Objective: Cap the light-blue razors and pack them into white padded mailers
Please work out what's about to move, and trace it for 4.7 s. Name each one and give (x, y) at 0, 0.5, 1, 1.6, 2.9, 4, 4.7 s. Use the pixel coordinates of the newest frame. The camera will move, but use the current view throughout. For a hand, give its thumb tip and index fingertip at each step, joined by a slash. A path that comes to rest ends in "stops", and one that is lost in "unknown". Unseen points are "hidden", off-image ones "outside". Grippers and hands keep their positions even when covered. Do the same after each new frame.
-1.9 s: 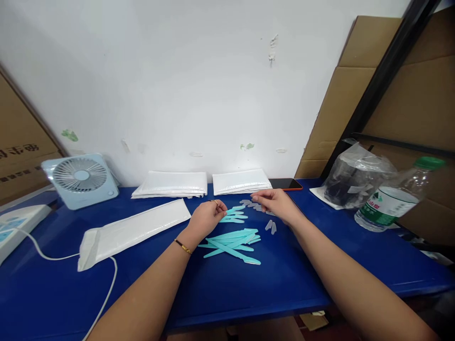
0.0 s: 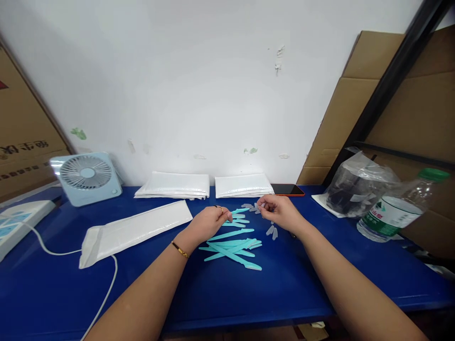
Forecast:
left hand: (231, 212)/(231, 223) (232, 217)/(230, 224) (234, 235)/(230, 234) (231, 226)/(227, 229) (232, 236)/(231, 236) (233, 225)/(232, 222) (233, 224)/(231, 225)
right hand: (260, 210)/(259, 210) (253, 216)/(245, 216) (269, 231)/(269, 229) (259, 226)/(259, 226) (275, 236)/(275, 233) (269, 213)/(264, 212) (261, 225)/(258, 224)

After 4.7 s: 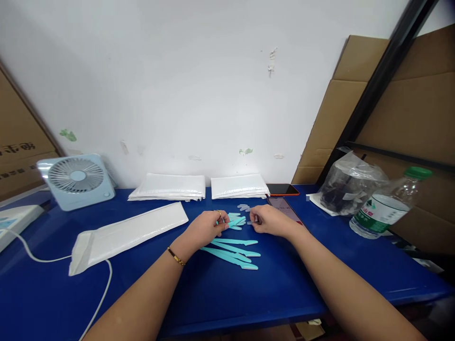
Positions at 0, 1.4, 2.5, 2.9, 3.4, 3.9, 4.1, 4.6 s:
left hand: (228, 225)/(227, 226) (227, 233)/(226, 237) (231, 246)/(231, 241) (222, 240)/(224, 238) (218, 234)/(223, 236) (225, 236)/(230, 231) (227, 252)/(229, 250) (220, 240)/(225, 242)
right hand: (257, 225)/(254, 224) (258, 216)/(257, 217) (254, 211)/(250, 211) (259, 220)/(256, 220) (256, 232)/(255, 232) (251, 216)/(246, 216) (251, 213)/(246, 213) (259, 238)/(258, 238)

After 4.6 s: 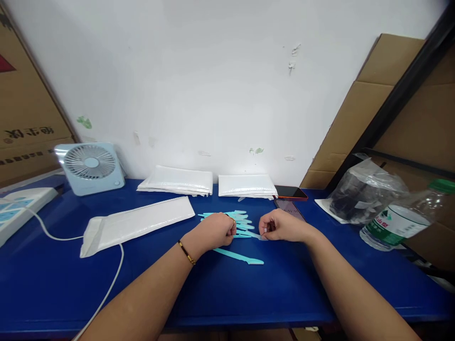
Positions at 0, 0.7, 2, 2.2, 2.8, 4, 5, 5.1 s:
light-blue razor: (239, 257) (239, 257) (240, 210) (238, 209) (238, 208) hidden hidden hidden
left hand: (226, 237)/(231, 239) (236, 235)/(237, 231) (238, 210)/(237, 216) (237, 208)/(236, 214) (236, 208)/(234, 213) (228, 234)/(230, 220) (243, 219)/(240, 220) (238, 219)/(237, 214)
right hand: (266, 239)/(265, 239) (253, 215)/(248, 216) (271, 198)/(273, 202) (268, 201)/(269, 202) (269, 203)/(267, 199) (248, 238)/(240, 212) (227, 194)/(228, 202) (237, 209)/(235, 201)

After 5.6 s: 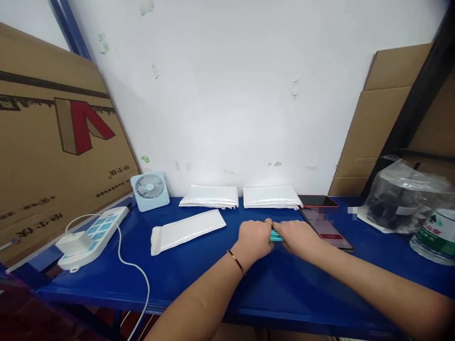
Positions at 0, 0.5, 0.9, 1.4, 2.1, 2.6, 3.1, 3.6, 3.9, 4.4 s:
white padded mailer: (188, 230) (188, 230) (187, 231) (237, 254) (245, 243) (246, 235) (249, 240) (243, 238) (239, 241) (238, 241)
bunch of light-blue razors: (274, 236) (291, 264) (285, 233) (304, 221) (292, 232) (287, 228) (283, 227) (279, 226) (279, 243) (276, 247)
left hand: (270, 240)/(267, 231) (275, 234)/(273, 237) (239, 230)/(229, 207) (239, 269)/(231, 257) (239, 257)/(245, 219) (244, 247)/(255, 218) (265, 254)/(268, 228) (262, 239)/(262, 231) (269, 262)/(266, 225) (259, 268)/(258, 227)
right hand: (283, 240)/(278, 237) (281, 268)/(279, 268) (286, 244)/(292, 244) (299, 231)/(307, 233) (309, 228)/(305, 229) (307, 223)/(301, 223) (281, 230)/(274, 224) (283, 208)/(271, 199) (274, 223)/(268, 220) (280, 247)/(273, 236)

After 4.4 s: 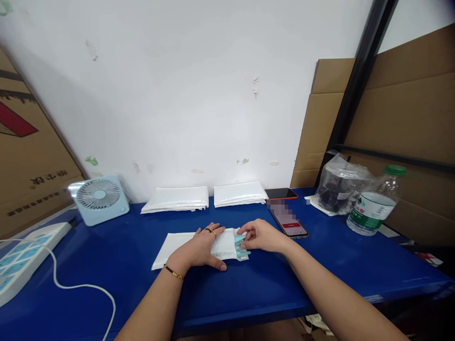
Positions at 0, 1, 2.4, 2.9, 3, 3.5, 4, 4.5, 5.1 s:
white padded mailer: (201, 247) (201, 247) (203, 244) (201, 242) (201, 242) (223, 198) (239, 188) stops
white padded mailer: (177, 197) (177, 197) (177, 197) (177, 197) (177, 197) (177, 197) (177, 197) (175, 196) (201, 233)
right hand: (245, 245)/(240, 235) (246, 254)/(245, 252) (240, 247)/(235, 251) (233, 262)/(225, 254) (230, 266)/(222, 256) (249, 202)/(246, 198) (254, 182)/(259, 179) (205, 204)/(200, 196) (237, 240)/(225, 239)

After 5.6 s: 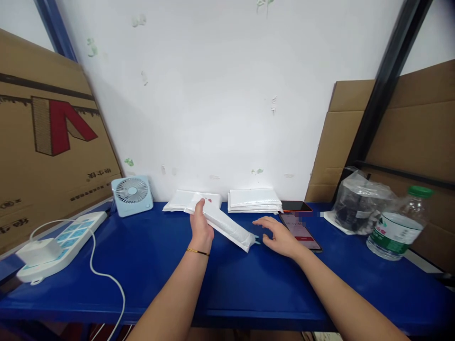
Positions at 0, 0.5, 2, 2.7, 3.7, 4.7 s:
white padded mailer: (222, 224) (221, 210) (190, 224) stops
left hand: (204, 200)/(203, 198) (212, 182)/(209, 180) (229, 228)/(226, 213) (232, 223)/(231, 225) (233, 223)/(231, 223) (240, 234)/(237, 232)
right hand: (267, 235)/(253, 224) (247, 257)/(243, 225) (263, 223)/(258, 222) (256, 222)/(257, 223) (259, 222)/(260, 222) (257, 230)/(260, 230)

